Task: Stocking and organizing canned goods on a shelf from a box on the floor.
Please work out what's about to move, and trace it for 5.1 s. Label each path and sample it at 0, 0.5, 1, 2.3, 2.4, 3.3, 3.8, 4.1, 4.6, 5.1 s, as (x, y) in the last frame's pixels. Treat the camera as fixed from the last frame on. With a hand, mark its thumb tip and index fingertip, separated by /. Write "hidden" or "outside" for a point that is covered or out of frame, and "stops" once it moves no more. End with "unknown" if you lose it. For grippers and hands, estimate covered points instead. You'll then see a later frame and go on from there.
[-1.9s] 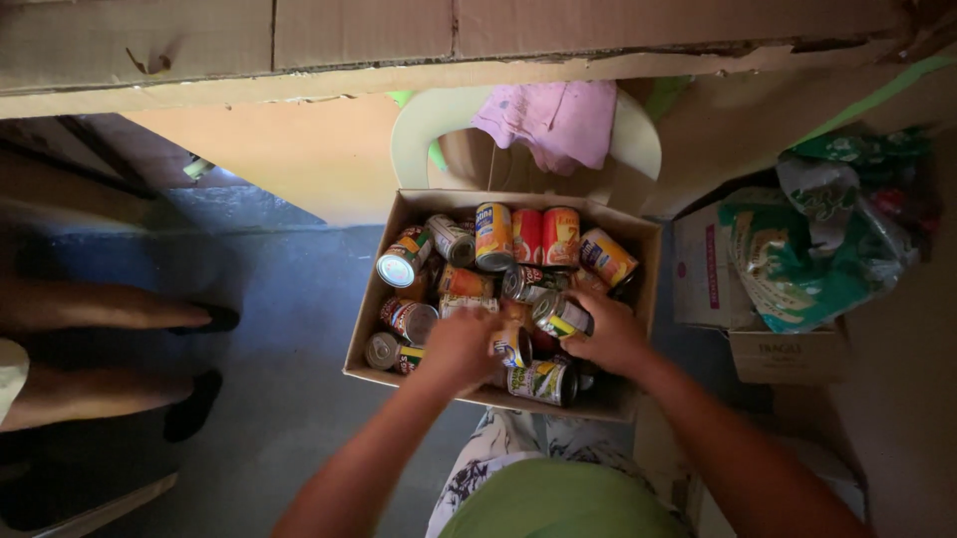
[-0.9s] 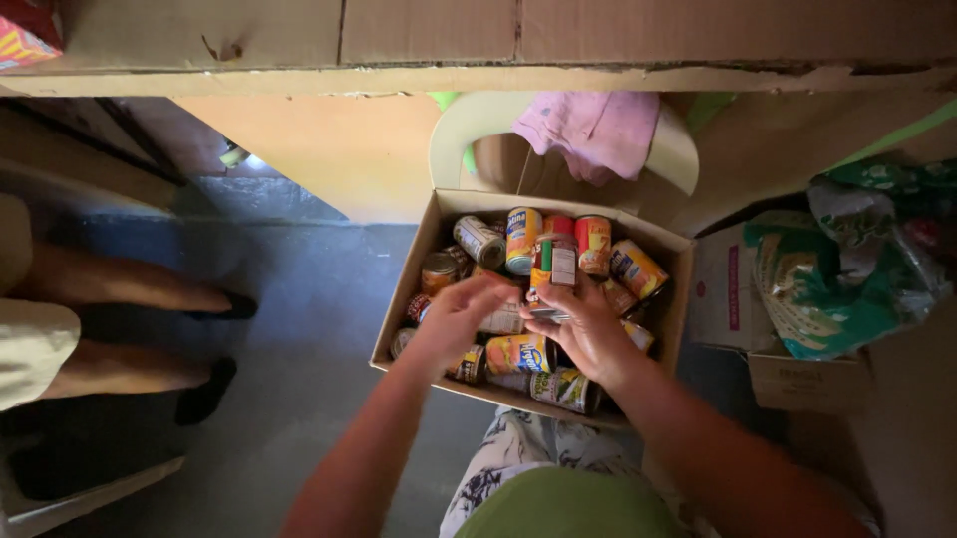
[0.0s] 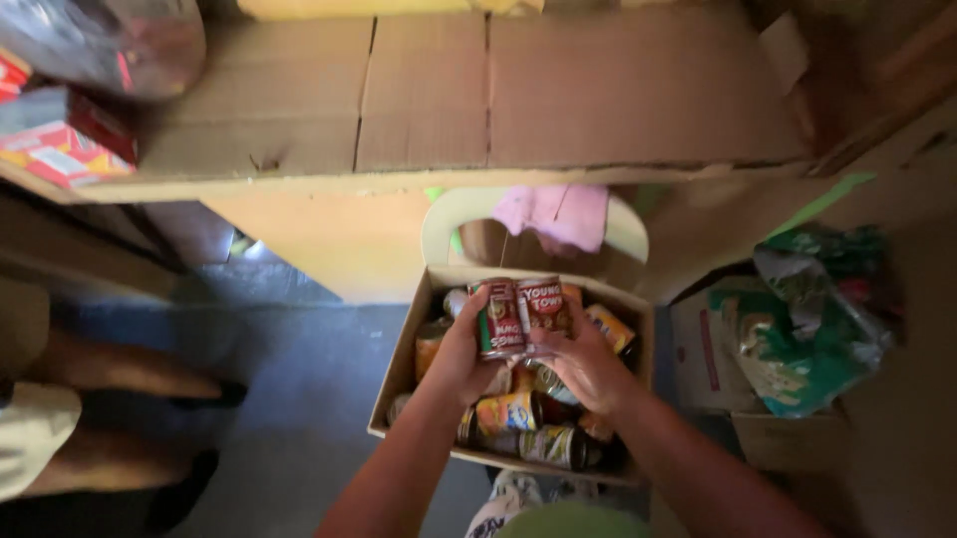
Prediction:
red Young's Town sardine can: (543, 311) (576, 205) (616, 107) (619, 116) (620, 114) (623, 123) (631, 114) (658, 80) (595, 74) (594, 92)
red Young's Town sardine can: (498, 317) (530, 196) (520, 103) (572, 111) (564, 95) (547, 98) (575, 112) (579, 134) (577, 148) (579, 160)
left hand: (481, 292)/(509, 291) (521, 200)/(531, 173) (542, 122)/(511, 83) (562, 140)/(592, 68) (568, 142)/(570, 53) (542, 130)/(526, 72) (574, 157)/(548, 101) (572, 161)/(560, 136) (570, 167)/(567, 122) (579, 181)/(565, 133)
right hand: (537, 335)/(538, 289) (586, 228)/(586, 171) (577, 136)/(638, 93) (589, 155)/(641, 87) (589, 152)/(638, 86) (594, 156)/(638, 97) (600, 154)/(641, 102) (631, 115)/(665, 63) (566, 127)/(602, 61) (572, 139)/(596, 83)

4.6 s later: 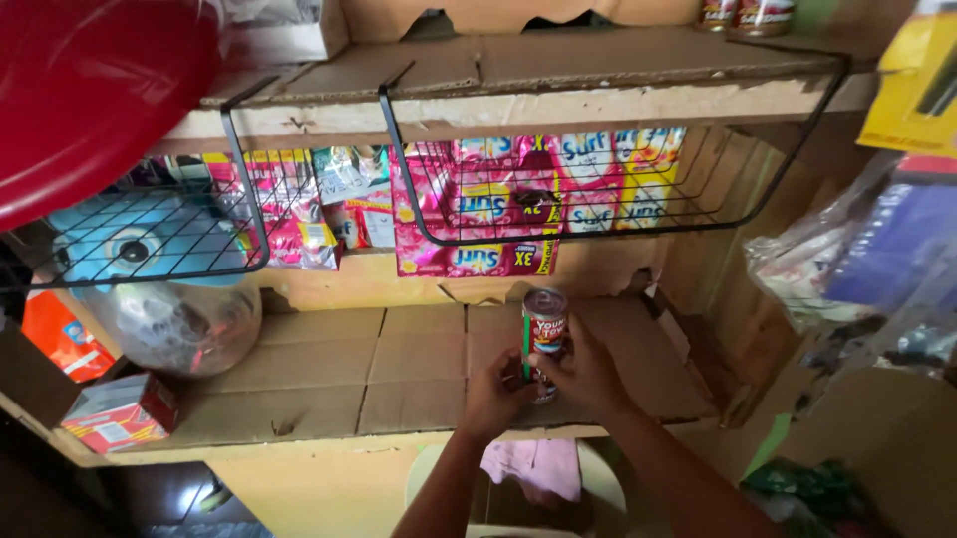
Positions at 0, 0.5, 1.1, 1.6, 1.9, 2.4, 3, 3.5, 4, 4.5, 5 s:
red Young's Town sardine can: (546, 324) (546, 338) (686, 26) outside outside outside outside outside hidden hidden hidden
red Young's Town sardine can: (540, 378) (542, 387) (677, 224) outside outside outside outside outside hidden hidden hidden
left hand: (539, 390)/(534, 353) (549, 403)/(533, 362) (685, 260)/(651, 169) outside outside outside outside outside (671, 327)/(670, 299) outside outside
right hand: (531, 360)/(552, 312) (536, 370)/(550, 328) (684, 146)/(750, 35) outside outside outside outside outside (686, 346)/(670, 263) outside outside

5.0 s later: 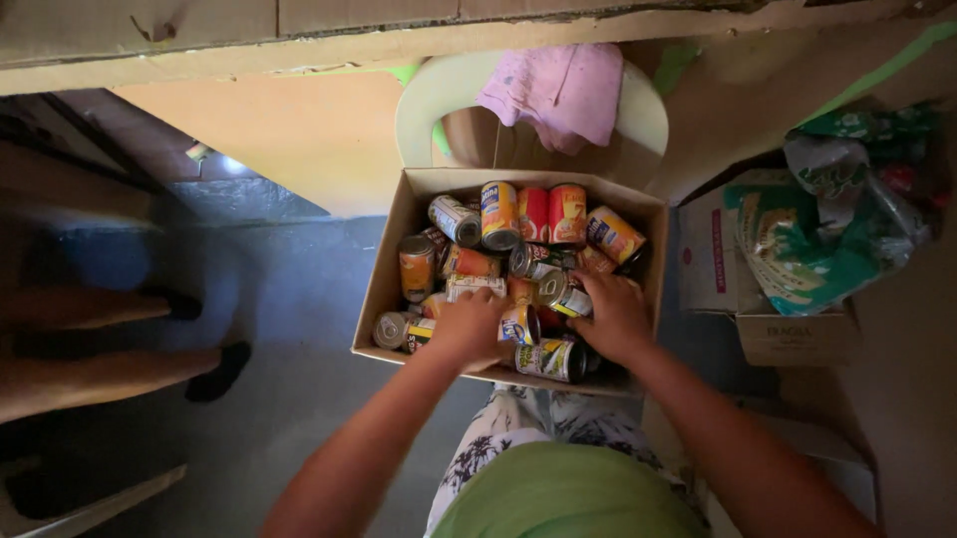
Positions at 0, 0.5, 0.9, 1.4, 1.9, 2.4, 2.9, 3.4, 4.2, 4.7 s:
green and yellow sardine can: (565, 294) (611, 283) (609, 260) (618, 27) outside outside outside outside outside outside
green and yellow sardine can: (537, 262) (561, 273) (548, 262) (526, 24) outside outside outside outside outside outside
yellow and blue tuna can: (516, 324) (508, 333) (500, 342) (488, 354) hidden hidden hidden hidden hidden hidden
left hand: (506, 344)/(508, 300) (547, 288)/(539, 250) (561, 278)/(540, 222) (549, 41)/outside outside (501, 20)/outside (499, 23)/outside (513, 17)/outside (565, 23)/outside (561, 12)/outside
right hand: (571, 323)/(576, 271) (593, 302)/(618, 265) (594, 266)/(615, 237) (593, 87)/(609, 16) outside (574, 40)/outside (583, 56)/outside (585, 53)/outside outside outside

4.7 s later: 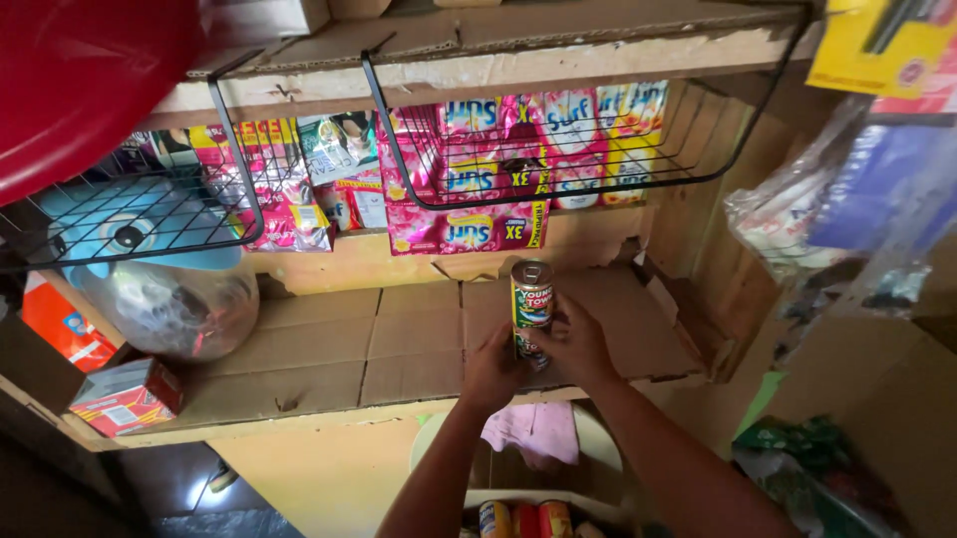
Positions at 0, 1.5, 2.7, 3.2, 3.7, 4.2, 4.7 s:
green and yellow sardine can: (532, 294) outside outside outside hidden hidden hidden
green and yellow sardine can: (531, 347) outside outside outside stops
left hand: (537, 363)/(523, 322) outside outside outside (650, 135)/(657, 100) (541, 492)/(535, 484) outside
right hand: (524, 333)/(543, 289) outside outside outside (667, 101)/(664, 61) (548, 486)/(539, 463) outside

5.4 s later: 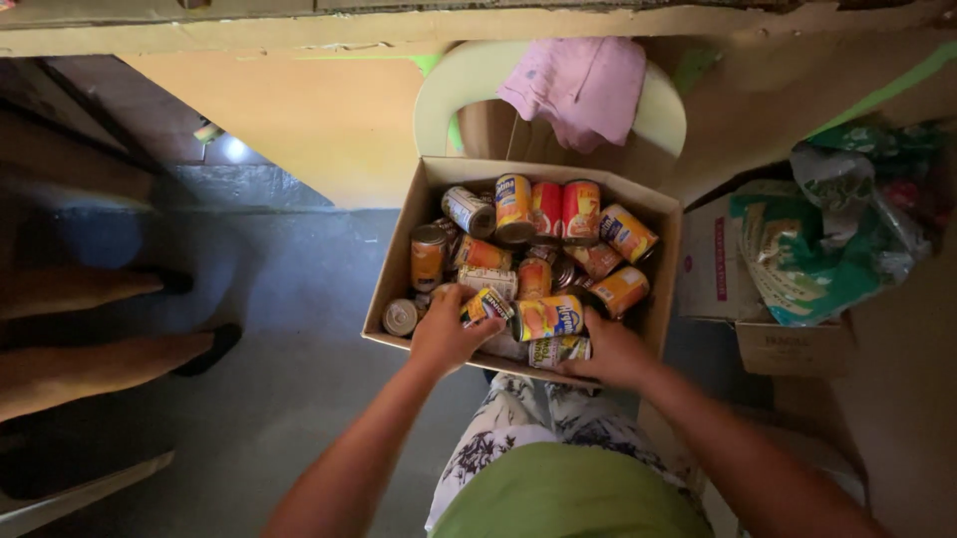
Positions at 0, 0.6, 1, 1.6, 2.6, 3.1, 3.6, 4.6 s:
white Young's Town mackerel can: (559, 353) (632, 316) (559, 322) (601, 288) (613, 157) hidden hidden hidden
white Young's Town mackerel can: (468, 211) (468, 211) (458, 217) (483, 243) (556, 332) (812, 185) hidden hidden
green and yellow sardine can: (486, 309) (485, 329) (429, 361) stops
left hand: (500, 324)/(471, 294) (508, 331)/(501, 297) (498, 228)/(478, 206) (485, 264)/(496, 225) (563, 312)/(548, 197) (663, 200)/(671, 22) unknown
right hand: (559, 369)/(578, 314) (648, 321)/(666, 291) (577, 324)/(567, 328) (613, 292)/(593, 287) (566, 209)/(599, 128) outside unknown

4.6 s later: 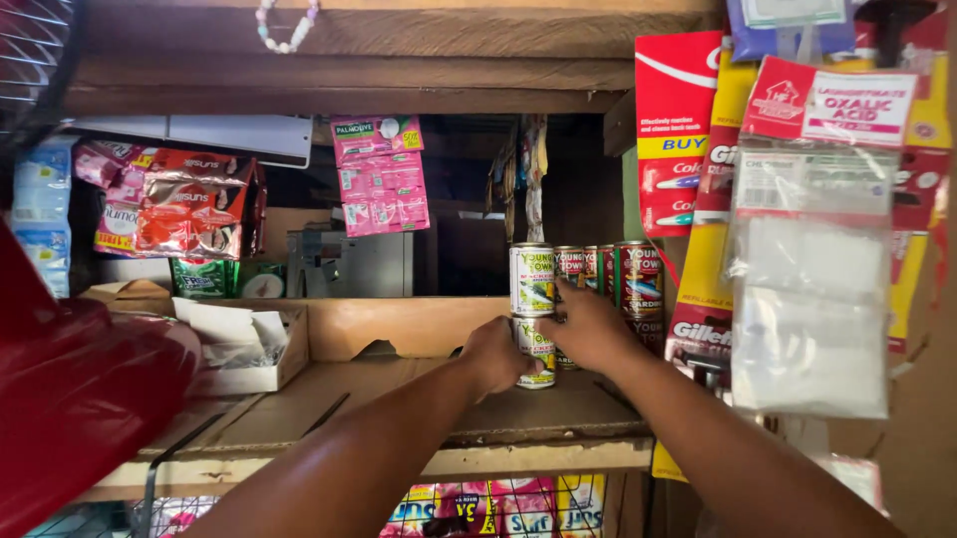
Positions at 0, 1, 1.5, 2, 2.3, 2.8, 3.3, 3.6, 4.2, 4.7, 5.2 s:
white Young's Town mackerel can: (534, 351) (524, 326) (533, 322) hidden hidden hidden hidden hidden hidden hidden hidden
left hand: (541, 368)/(519, 339) (522, 358)/(499, 311) (509, 388)/(519, 361) outside outside outside outside outside outside outside outside
right hand: (538, 325)/(552, 272) (543, 381)/(525, 367) (546, 373)/(540, 367) outside outside outside outside outside outside outside outside

